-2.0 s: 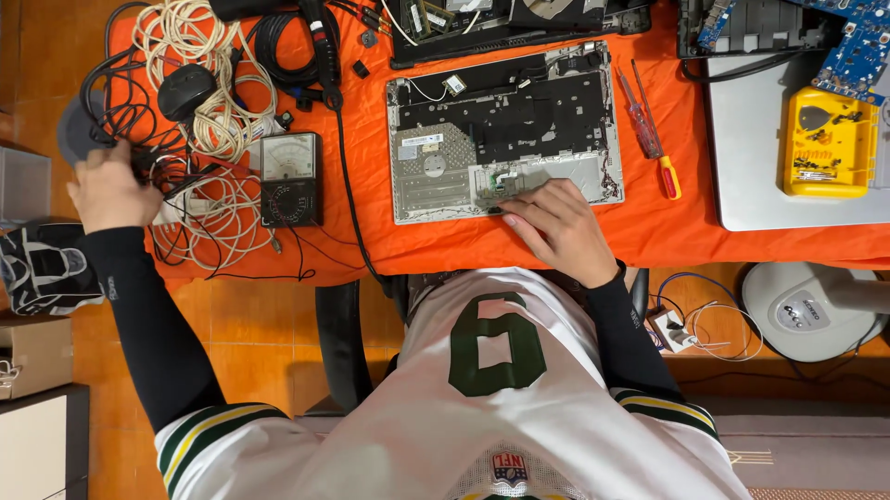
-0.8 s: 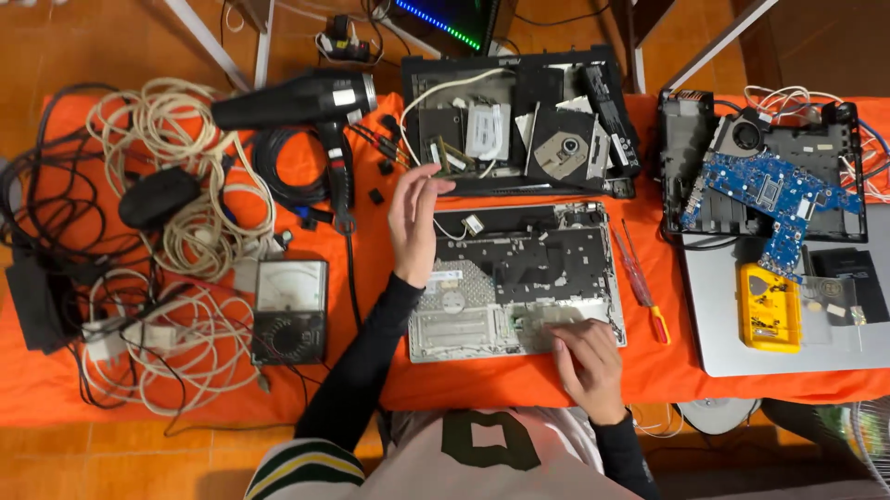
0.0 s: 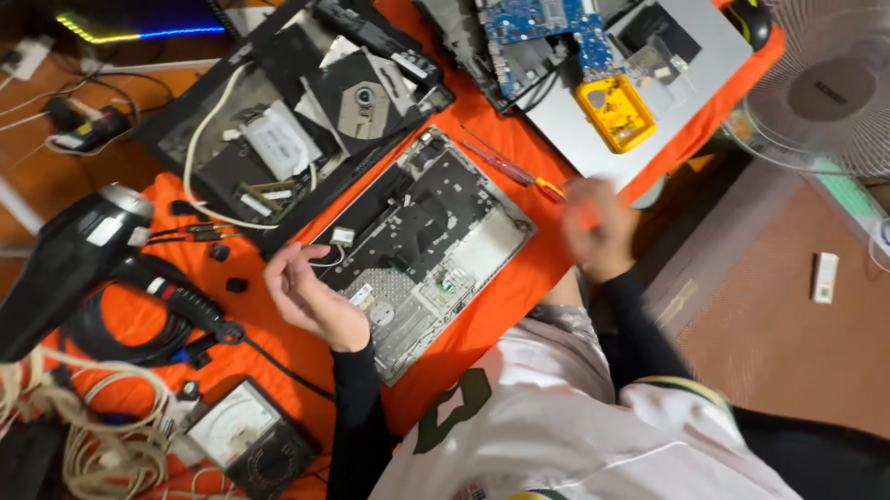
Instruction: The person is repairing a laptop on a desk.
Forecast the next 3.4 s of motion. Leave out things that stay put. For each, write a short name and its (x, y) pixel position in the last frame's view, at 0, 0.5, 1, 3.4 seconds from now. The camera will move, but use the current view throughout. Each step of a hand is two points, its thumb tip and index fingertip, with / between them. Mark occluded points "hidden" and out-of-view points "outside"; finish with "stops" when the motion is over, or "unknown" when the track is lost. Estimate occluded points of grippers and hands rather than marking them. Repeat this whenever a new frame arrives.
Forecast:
left hand: (295, 262)/(297, 248) (290, 293)/(288, 281) (300, 289)/(295, 279) (311, 289)/(306, 280)
right hand: (581, 203)/(579, 184) (724, 95)/(722, 78) (711, 86)/(719, 67) unknown

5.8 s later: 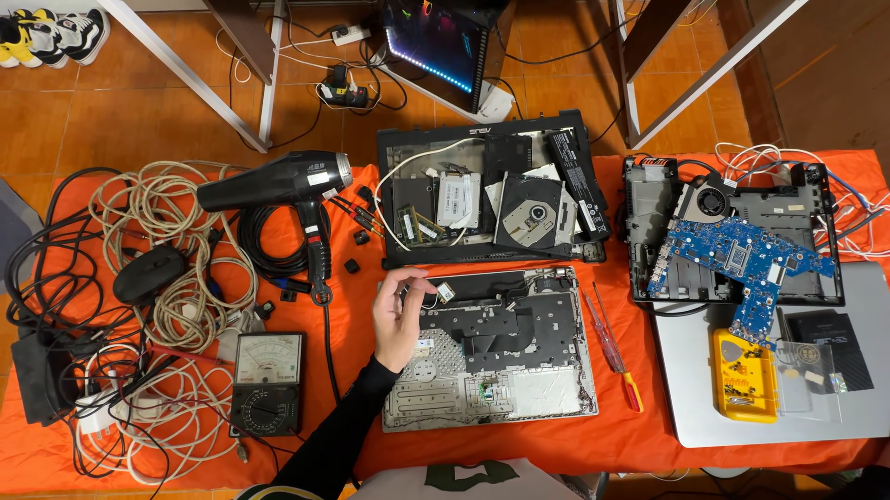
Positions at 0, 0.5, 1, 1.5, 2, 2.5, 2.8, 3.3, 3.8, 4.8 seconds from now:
small blue circuit board: (456, 169) (456, 169) (456, 169) (456, 169) (456, 169) (456, 169) (456, 169) (456, 169) (456, 169) (439, 198)
left hand: (420, 285)/(423, 277) (422, 281)/(424, 274) (416, 278)/(420, 269) (429, 264)/(430, 248) (412, 234)/(404, 206) (408, 243)/(394, 210) (404, 252)/(394, 217) (382, 237)/(375, 210) (397, 243)/(382, 210) (421, 190)/(427, 185)

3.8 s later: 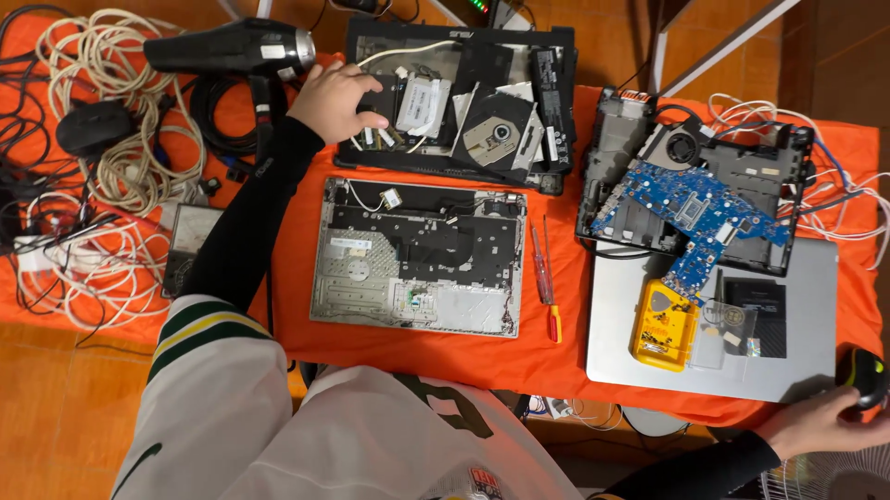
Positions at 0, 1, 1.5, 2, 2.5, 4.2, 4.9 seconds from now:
small blue circuit board: (426, 74) (435, 78) (434, 70) (429, 81) (365, 156) (373, 166) (411, 175)
black and yellow computer mouse: (865, 378) (870, 398) (871, 400) (883, 403) (889, 402) hidden hidden
left hand: (387, 129)/(376, 92) (424, 78)/(430, 75) (412, 73)/(430, 66) (412, 85)/(420, 77) (366, 159)/(372, 151) (397, 167)/(403, 161) (427, 187)/(425, 167)
right hand: (849, 407)/(884, 404) (847, 405)/(869, 389) (846, 405)/(864, 389) (855, 411)/(876, 395) (871, 415)/outside unknown

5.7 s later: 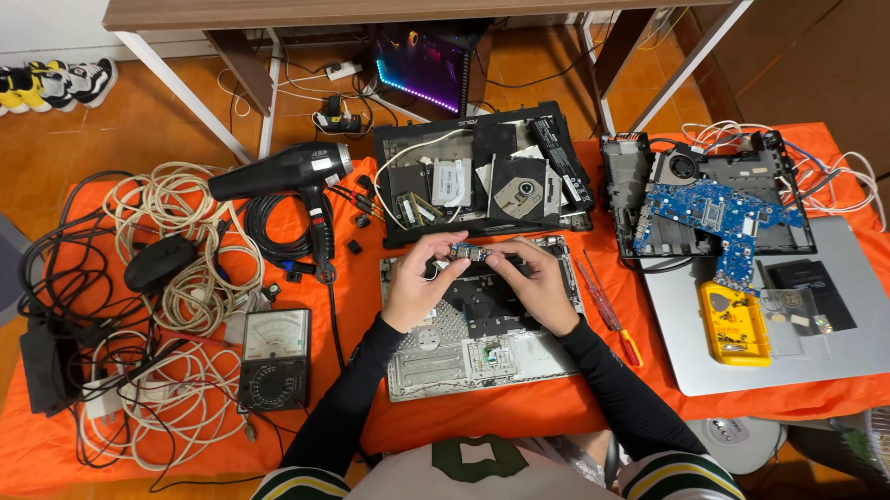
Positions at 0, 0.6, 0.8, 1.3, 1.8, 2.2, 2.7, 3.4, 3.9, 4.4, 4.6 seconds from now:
left hand: (466, 265)/(460, 241) (465, 266)/(456, 241) (466, 266)/(458, 241) (462, 266)/(458, 246) (458, 269)/(442, 231) (457, 269)/(443, 231) (460, 271)/(452, 242) stops

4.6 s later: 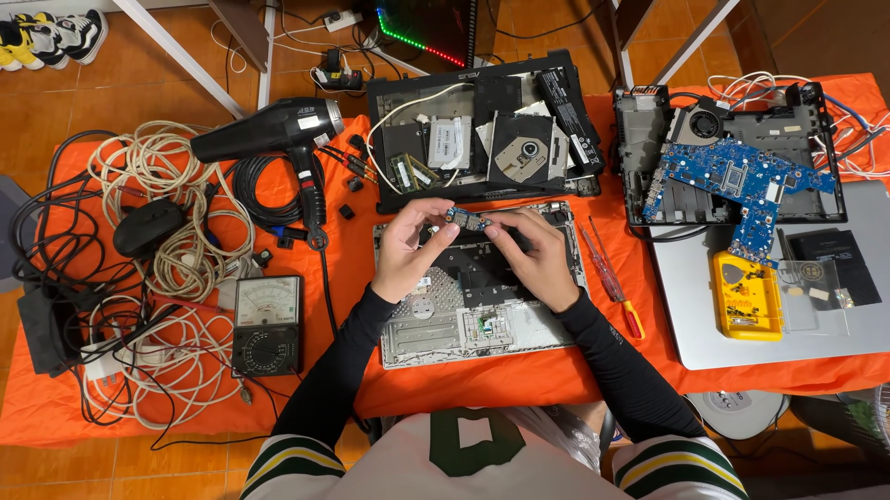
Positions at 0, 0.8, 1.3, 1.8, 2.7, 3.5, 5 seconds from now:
small blue circuit board: (466, 219) (467, 220) (475, 224) (473, 223) (469, 224) (461, 231) (380, 245)
left hand: (454, 232)/(450, 206) (453, 225)/(449, 201) (465, 234)/(462, 219) (462, 231)/(457, 224) (463, 235)/(459, 207) (457, 234)/(451, 222) (376, 243)/(378, 228)
right hand: (489, 232)/(490, 218) (487, 236)/(490, 221) (490, 233)/(494, 225) (484, 239)/(487, 221) (475, 252)/(481, 216) (472, 258)/(476, 230) (531, 212)/(544, 213)

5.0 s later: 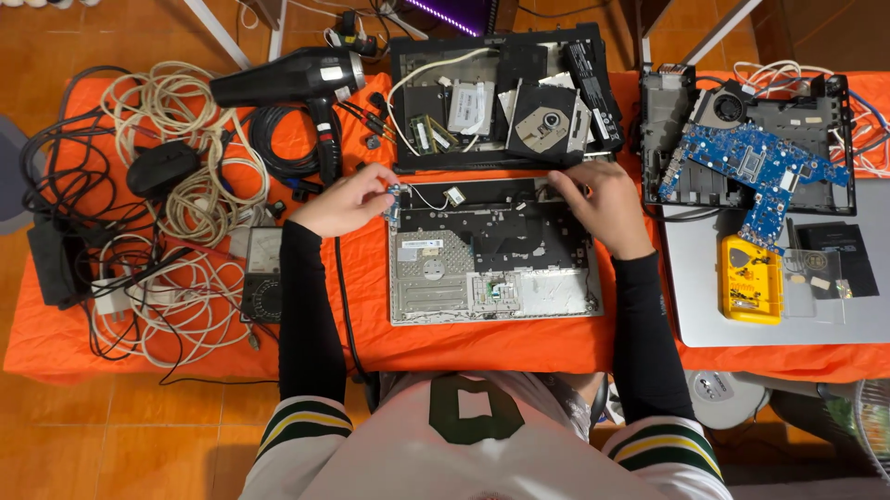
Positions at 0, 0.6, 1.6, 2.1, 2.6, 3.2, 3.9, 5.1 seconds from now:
small blue circuit board: (394, 203) (391, 196) (399, 196) (398, 193) (402, 189) (396, 185) (406, 200) (403, 202)
left hand: (390, 200)/(392, 186) (391, 190)/(394, 183) (397, 191)/(398, 181) (397, 186)/(396, 174) (398, 187)/(401, 170) (393, 181)/(401, 166) (403, 193)/(415, 173) (400, 198)/(406, 181)
right hand: (549, 181)/(560, 184) (563, 172)/(574, 180) (554, 187)/(563, 192) (550, 184)/(561, 189) (540, 191)/(549, 196) (536, 190)/(545, 195) (527, 200)/(537, 202) (525, 204)/(535, 203)

